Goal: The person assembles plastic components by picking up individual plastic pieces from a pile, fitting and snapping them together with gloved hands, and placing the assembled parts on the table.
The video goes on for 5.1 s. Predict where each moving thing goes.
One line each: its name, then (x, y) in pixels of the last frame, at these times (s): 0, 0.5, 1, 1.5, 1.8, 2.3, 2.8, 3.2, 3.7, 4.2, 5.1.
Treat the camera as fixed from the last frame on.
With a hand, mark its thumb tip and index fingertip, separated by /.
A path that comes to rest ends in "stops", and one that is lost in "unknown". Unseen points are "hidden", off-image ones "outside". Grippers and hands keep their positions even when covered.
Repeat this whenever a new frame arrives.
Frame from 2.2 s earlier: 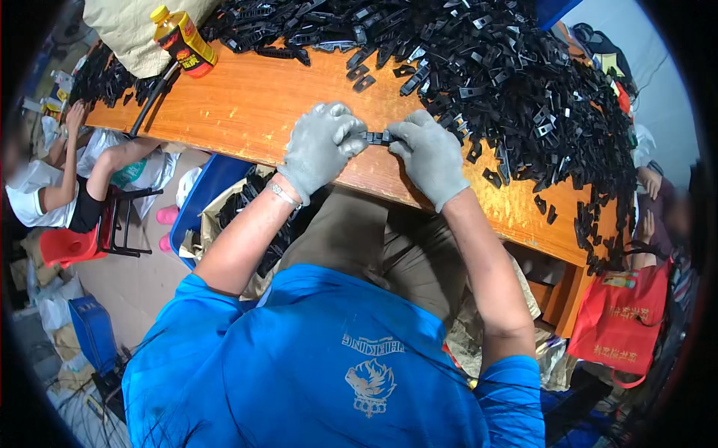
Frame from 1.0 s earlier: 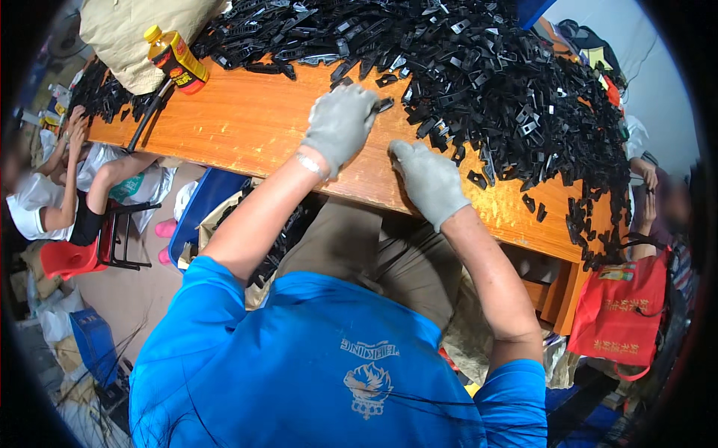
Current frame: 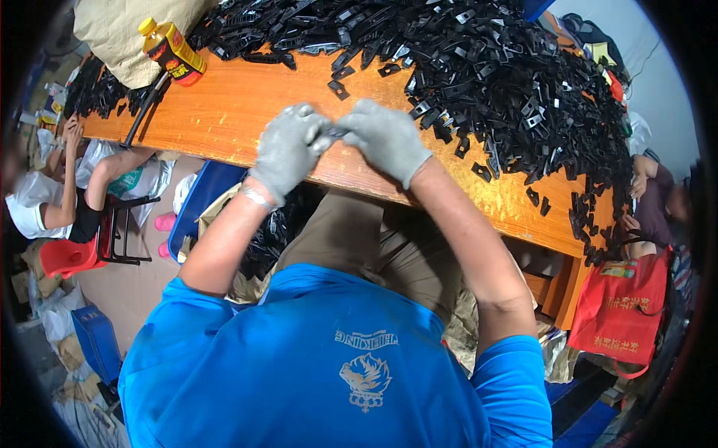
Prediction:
long black plastic clip body: hidden hidden hidden (369, 99) (366, 111) (369, 131) (355, 144) (330, 138) hidden hidden hidden
short black plastic clip lever: (420, 110) (419, 113) (412, 111) (389, 119) (389, 122) (382, 132) (376, 144) (342, 138) hidden hidden hidden
long black plastic clip body: hidden hidden hidden hidden hidden hidden hidden hidden hidden (328, 69) (311, 130)
short black plastic clip lever: hidden hidden hidden hidden hidden hidden hidden hidden hidden (351, 125) (327, 130)
left hand: (328, 139)/(326, 130) (387, 99)/(385, 82) (414, 88)/(404, 79) (368, 117)/(351, 110) (371, 130)/(354, 122) (356, 126)/(363, 118) (345, 149)/(343, 137) (326, 148)/(324, 139) (330, 65)/(331, 56) (317, 75)/(310, 74) (313, 142)/(312, 129)
right hand: (348, 142)/(342, 129) (432, 121)/(427, 109) (425, 113)/(422, 110) (402, 130)/(400, 119) (392, 130)/(394, 122) (390, 139)/(391, 124) (379, 151)/(380, 137) (346, 148)/(344, 138) (336, 94)/(341, 89) (346, 131)/(347, 119) (334, 134)/(335, 126)

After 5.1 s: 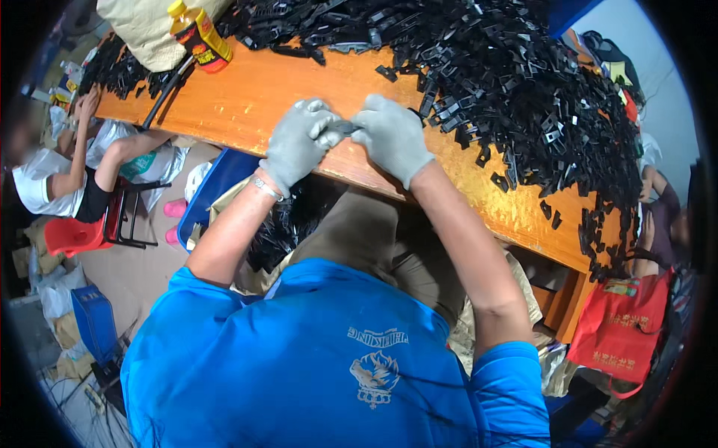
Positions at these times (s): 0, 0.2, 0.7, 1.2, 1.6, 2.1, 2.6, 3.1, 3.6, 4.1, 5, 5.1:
long black plastic clip body: (340, 127) (327, 142) hidden hidden hidden (313, 157) stops
short black plastic clip lever: (355, 128) (346, 145) hidden hidden hidden (330, 157) stops
long black plastic clip body: hidden hidden hidden (404, 121) (378, 123) (348, 128) (326, 138) stops
short black plastic clip lever: hidden (418, 118) (421, 130) (434, 151) (396, 124) (360, 130) (336, 144) stops
long black plastic clip body: hidden hidden hidden hidden hidden hidden hidden (392, 74) (371, 109) (353, 131) (356, 136) (356, 136)
short black plastic clip lever: hidden hidden hidden hidden hidden hidden hidden (401, 130) (388, 109) (365, 131) (371, 141) (371, 141)
left hand: (339, 139)/(339, 125) (308, 146)/(315, 135) (429, 100)/(430, 91) (386, 121)/(385, 111) (364, 127)/(361, 122) (335, 127)/(334, 120) (396, 61)/(386, 58) (378, 77)/(368, 75) (360, 112)/(357, 106) (348, 118)/(354, 105) (375, 109)/(376, 97) (375, 116)/(378, 104)
right hand: (361, 132)/(362, 125) (357, 149)/(359, 143) (417, 137)/(423, 132) (431, 156)/(435, 146) (401, 130)/(401, 122) (367, 136)/(365, 126) (396, 93)/(397, 90) (408, 131)/(408, 130) (393, 118)/(395, 108) (368, 133)/(375, 127) (401, 102)/(404, 93) (402, 104)/(406, 94)

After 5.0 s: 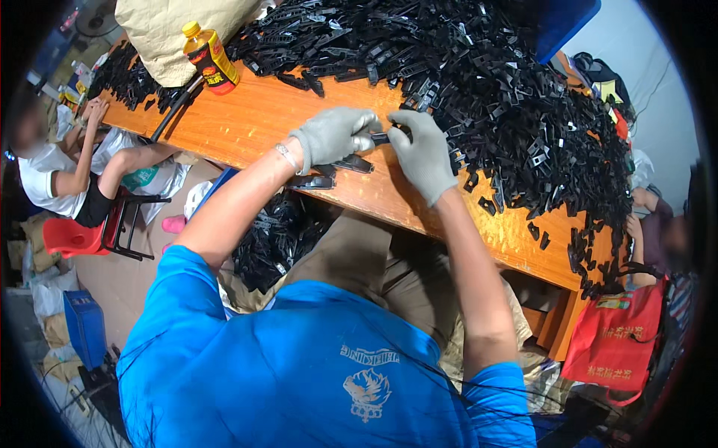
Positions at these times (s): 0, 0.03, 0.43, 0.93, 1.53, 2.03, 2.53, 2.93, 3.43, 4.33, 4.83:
long black plastic clip body: (376, 139) (376, 140) (368, 138) (356, 132) (354, 152) stops
short black plastic clip lever: hidden hidden (390, 153) (367, 136) (369, 157) stops
long black plastic clip body: hidden hidden hidden hidden hidden (357, 118) (355, 129) (360, 135) (357, 122) (357, 140) (357, 140)
short black plastic clip lever: hidden hidden hidden hidden hidden (377, 116) (371, 119) (366, 122) (376, 123) (373, 144) (373, 144)
left hand: (369, 138)/(369, 127) (368, 144)/(371, 133) (351, 141)/(350, 131) (356, 144)/(356, 137) (325, 94)/(317, 87) (345, 123)/(349, 116) (353, 142)/(360, 131) (354, 145)/(365, 129) (350, 127)/(349, 112) (346, 116)/(354, 102) (355, 98)/(350, 89)
right hand: (392, 131)/(395, 123) (393, 133)/(397, 124) (393, 162)/(395, 154) (381, 143)/(378, 139) (404, 114)/(405, 110) (384, 120)/(381, 114) (371, 129)/(367, 122) (375, 139)/(368, 132) (383, 127)/(386, 121) (398, 115)/(400, 112) (409, 109)/(406, 108)

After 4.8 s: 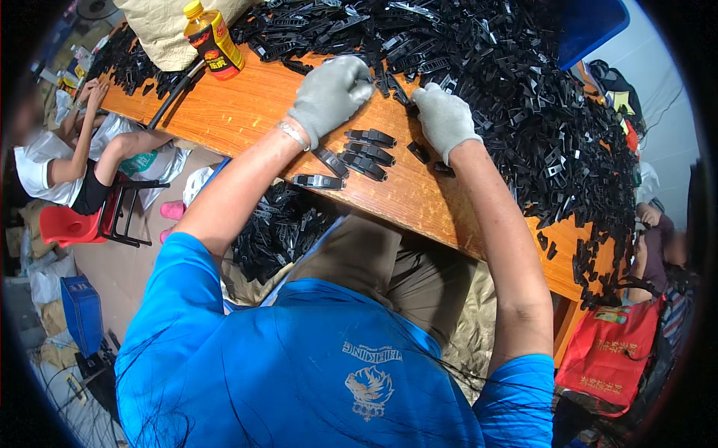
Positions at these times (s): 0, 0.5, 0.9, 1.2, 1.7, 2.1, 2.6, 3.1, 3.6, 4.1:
long black plastic clip body: (369, 82) (375, 110) (384, 102) (382, 104) (369, 108) (377, 122) (377, 152) hidden hidden hidden
short black plastic clip lever: (412, 109) (399, 112) (400, 106) (398, 116) (386, 109) (391, 124) hidden hidden hidden hidden
left hand: (368, 90)/(363, 79) (360, 102)/(356, 95) (379, 98)/(389, 95) (387, 108)/(392, 96) (366, 112)/(365, 102) (361, 119)/(366, 100) (379, 172)/(385, 134) (280, 167)/(278, 149) (444, 85)/(450, 60) (414, 102)/(430, 85)
right hand: (424, 104)/(421, 103) (398, 123)/(406, 112) (386, 114)/(397, 97) (387, 122)/(388, 105) (391, 116)/(394, 106) (395, 122)/(395, 116) (413, 160)/(414, 147) (445, 166)/(448, 157) (441, 168)/(441, 160) (432, 171)/(437, 160)

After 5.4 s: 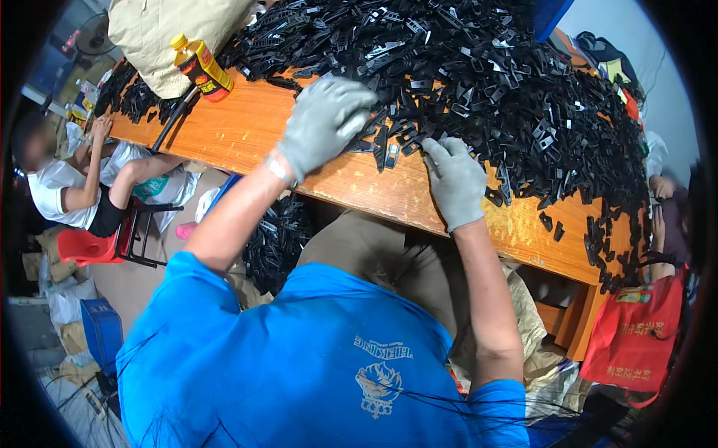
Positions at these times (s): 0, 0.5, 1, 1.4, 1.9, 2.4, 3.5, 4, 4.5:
long black plastic clip body: (359, 147) (356, 151) (345, 179) (357, 178) (343, 178) hidden hidden hidden hidden
short black plastic clip lever: hidden hidden (402, 168) (375, 183) (353, 180) hidden hidden hidden hidden
long black plastic clip body: (380, 148) (380, 148) (380, 148) (380, 148) (380, 148) (376, 140) (366, 172) (297, 196) hidden
short black plastic clip lever: hidden hidden hidden hidden hidden (394, 143) (387, 169) (313, 191) hidden
left hand: (364, 118)/(372, 99) (347, 159)/(340, 154) (340, 171)/(356, 160) (340, 183)/(341, 169) (335, 183)/(334, 173) (377, 158)/(363, 149) (358, 180)/(356, 169) (292, 196)/(297, 181) (372, 138)/(375, 118)
right hand: (429, 156)/(426, 143) (398, 175)/(397, 161) (411, 177)/(409, 162) (375, 191)/(376, 180) (354, 188)/(360, 180) (394, 157)/(397, 144) (391, 177)/(390, 163) (377, 186)/(373, 176) (427, 153)/(419, 144)

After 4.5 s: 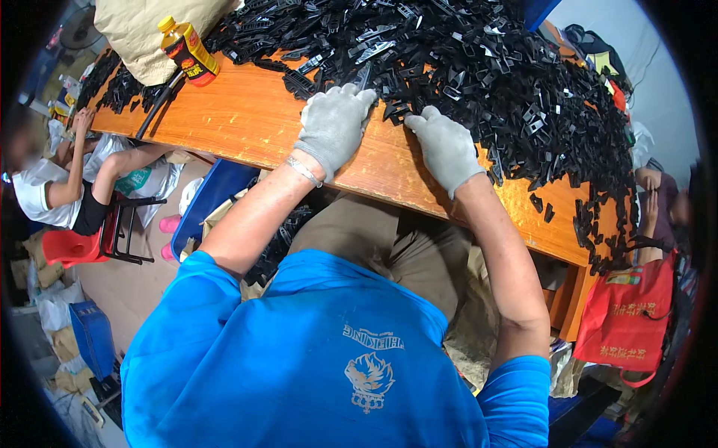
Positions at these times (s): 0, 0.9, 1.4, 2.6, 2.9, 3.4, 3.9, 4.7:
long black plastic clip body: (366, 115) (366, 148) (366, 153) hidden hidden hidden hidden hidden
long black plastic clip body: (326, 109) (326, 109) (326, 109) (336, 129) (332, 130) (345, 139) (336, 139) (309, 146)
short black plastic clip lever: hidden hidden hidden hidden (401, 145) (395, 141) (356, 164) (321, 145)
left hand: (365, 119)/(369, 99) (348, 157)/(349, 145) (353, 157)/(354, 146) (328, 142)/(321, 139) (327, 143)/(323, 134) (338, 148)/(341, 129) (345, 168)/(342, 165) (298, 153)/(300, 141)
right hand: (420, 135)/(412, 125) (394, 154)/(398, 146) (385, 159)/(389, 153) (412, 145)/(413, 140) (423, 141)/(427, 134) (391, 148)/(398, 137) (358, 170)/(357, 154) (329, 155)/(329, 144)

